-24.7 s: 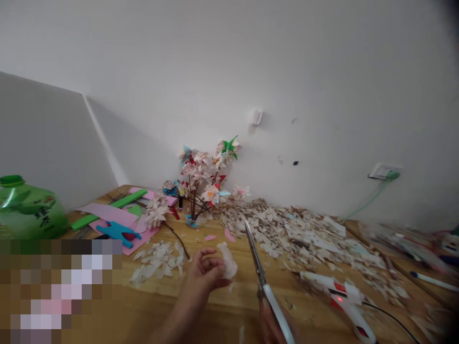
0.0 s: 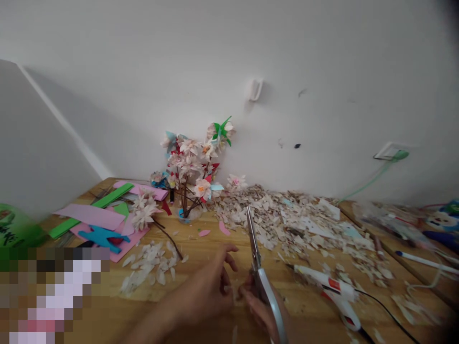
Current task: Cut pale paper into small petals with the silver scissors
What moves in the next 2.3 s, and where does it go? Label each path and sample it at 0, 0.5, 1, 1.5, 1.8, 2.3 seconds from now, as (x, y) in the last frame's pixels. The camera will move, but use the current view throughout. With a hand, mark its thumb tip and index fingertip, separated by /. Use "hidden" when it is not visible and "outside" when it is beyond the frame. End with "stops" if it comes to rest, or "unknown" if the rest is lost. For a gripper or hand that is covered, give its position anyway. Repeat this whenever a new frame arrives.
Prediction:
silver scissors: (259, 272) (262, 271) (266, 270) (262, 267) (271, 266) (296, 274)
pale paper piece: (237, 290) (241, 280) (228, 272) hidden hidden hidden
left hand: (227, 296)/(239, 253) (238, 284)/(234, 257) (226, 270)/(221, 245) (157, 257)/(168, 236) (215, 305)/(221, 274) outside/(306, 341)

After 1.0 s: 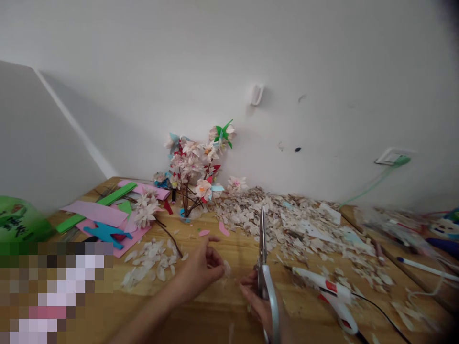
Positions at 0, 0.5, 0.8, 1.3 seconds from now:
silver scissors: (264, 269) (260, 267) (269, 265) (293, 275)
left hand: (224, 267)/(221, 243) (158, 253)/(169, 234) (213, 301)/(220, 272) outside/(302, 341)
right hand: (243, 282)/(250, 276) (240, 280)/(249, 276) (261, 279)/(264, 267) (288, 291)/(289, 280)

